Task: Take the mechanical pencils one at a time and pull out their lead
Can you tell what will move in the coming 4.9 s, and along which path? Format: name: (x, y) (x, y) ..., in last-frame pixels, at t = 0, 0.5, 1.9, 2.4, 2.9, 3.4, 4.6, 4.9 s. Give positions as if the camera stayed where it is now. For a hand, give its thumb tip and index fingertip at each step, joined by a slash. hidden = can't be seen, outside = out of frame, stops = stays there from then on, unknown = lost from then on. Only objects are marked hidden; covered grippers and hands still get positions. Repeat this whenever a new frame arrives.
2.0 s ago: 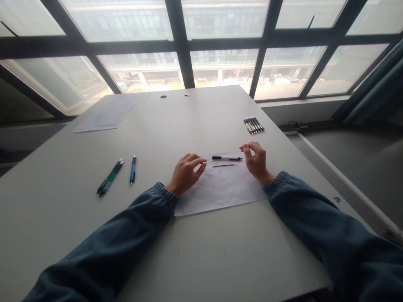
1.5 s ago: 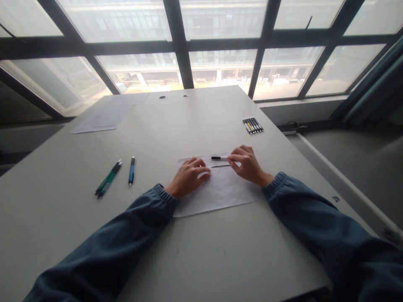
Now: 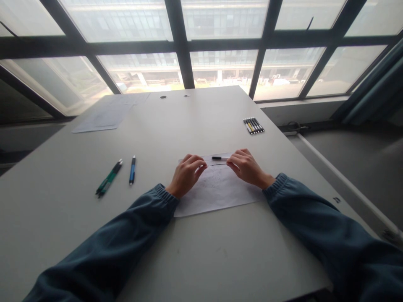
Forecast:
left hand: (206, 166)/(207, 167) (208, 168)/(208, 169) (197, 160)/(187, 170) (202, 162)/(197, 164) (208, 169)/(205, 166) (211, 173)/(209, 168) (211, 171)/(210, 171) (209, 168)/(207, 168)
right hand: (228, 163)/(229, 167) (226, 166)/(227, 169) (227, 165)/(226, 167) (228, 162)/(226, 164) (226, 166)/(225, 168) (224, 169)/(224, 171) (235, 154)/(230, 146) (232, 158)/(227, 154)

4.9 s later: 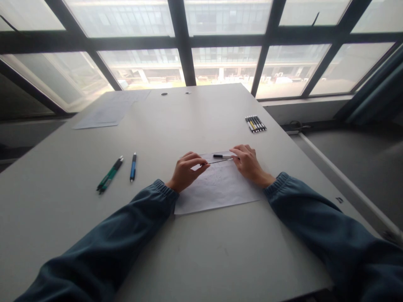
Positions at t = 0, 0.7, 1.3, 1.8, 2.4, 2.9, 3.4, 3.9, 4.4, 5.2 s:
white mechanical pencil with black grip: (227, 157) (237, 149) (236, 150) (229, 155) (225, 160) (226, 159) (225, 159) (224, 161) stops
thin dark lead refill: (219, 162) (208, 149) (210, 152) (210, 158) hidden hidden hidden hidden hidden hidden
left hand: (210, 165)/(209, 166) (201, 155)/(199, 157) (202, 156)/(200, 157) (205, 159)/(203, 159) (209, 165)/(208, 162) (207, 162)/(207, 157) (208, 163)/(206, 162) (207, 162)/(206, 165) (209, 164)/(207, 162) (211, 168)/(209, 154)
right hand: (233, 156)/(229, 152) (238, 150)/(237, 151) (238, 150)/(238, 150) (231, 156)/(231, 158) (228, 161)/(229, 163) (229, 159)/(230, 161) (229, 160)/(230, 162) (228, 163)/(228, 164) (228, 163)/(228, 165) (227, 164)/(229, 167)

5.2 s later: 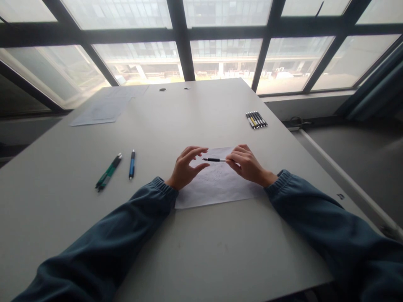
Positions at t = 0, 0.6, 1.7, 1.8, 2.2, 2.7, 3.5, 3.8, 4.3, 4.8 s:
white mechanical pencil with black grip: (223, 160) (223, 160) (223, 161) (223, 161) (223, 160) (222, 161) (223, 161) (223, 159) (216, 154) (213, 151)
left hand: (211, 166)/(208, 150) (207, 160)/(203, 167) (204, 158)/(200, 170) (206, 159)/(202, 171) (209, 162)/(207, 161) (206, 158)/(206, 162) (209, 163)/(208, 161) (209, 163)/(209, 159) (201, 153)/(200, 153) (196, 150)/(196, 149)
right hand: (227, 162)/(228, 164) (226, 162)/(228, 163) (226, 163)/(227, 165) (226, 163)/(227, 165) (226, 162)/(228, 164) (226, 162)/(228, 164) (226, 162)/(227, 164) (227, 161)/(227, 163) (229, 157)/(229, 153) (233, 152)/(230, 154)

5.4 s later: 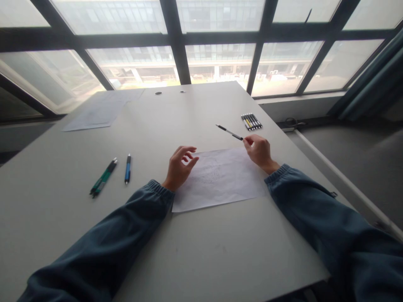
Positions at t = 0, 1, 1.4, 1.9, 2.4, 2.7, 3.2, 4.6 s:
white mechanical pencil with black grip: (230, 133) (243, 124) stops
blue mechanical pencil: (128, 169) (128, 169) (128, 169) (128, 169) (128, 169) (128, 169) (128, 169) (142, 164)
left hand: (198, 157)/(196, 150) (205, 166)/(203, 166) (205, 166)/(203, 167) (205, 167)/(203, 167) (204, 166)/(203, 167) (209, 176)/(211, 164) (210, 179)/(212, 167) (147, 147)/(147, 145)
right hand: (245, 140)/(244, 142) (246, 132)/(246, 135) (247, 131)/(247, 133) (247, 131)/(248, 133) (247, 132)/(247, 133) (251, 128)/(252, 132) (223, 162)/(222, 164) (224, 160)/(224, 164)

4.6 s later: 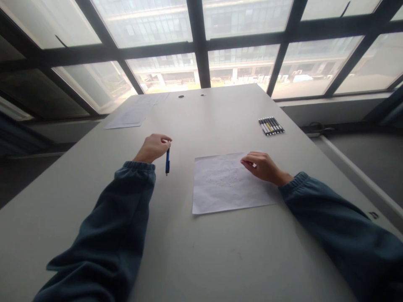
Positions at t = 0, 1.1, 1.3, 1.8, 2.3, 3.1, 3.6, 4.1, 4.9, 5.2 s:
blue mechanical pencil: (167, 160) (238, 154) stops
left hand: (171, 145)/(172, 143) (220, 158)/(219, 154) stops
right hand: (243, 163)/(243, 167) (255, 153)/(255, 153) stops

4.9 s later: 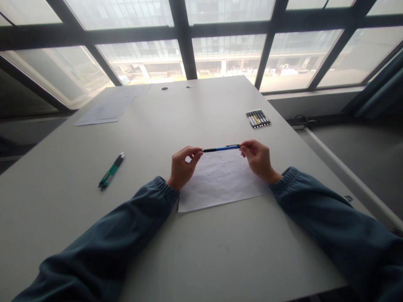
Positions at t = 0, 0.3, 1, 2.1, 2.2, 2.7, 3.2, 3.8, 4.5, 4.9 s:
left hand: (203, 153)/(203, 151) (203, 153)/(202, 152) (202, 153)/(202, 152) (203, 153)/(203, 154) (203, 153)/(203, 154) (203, 153)/(202, 156) (203, 153)/(202, 156) stops

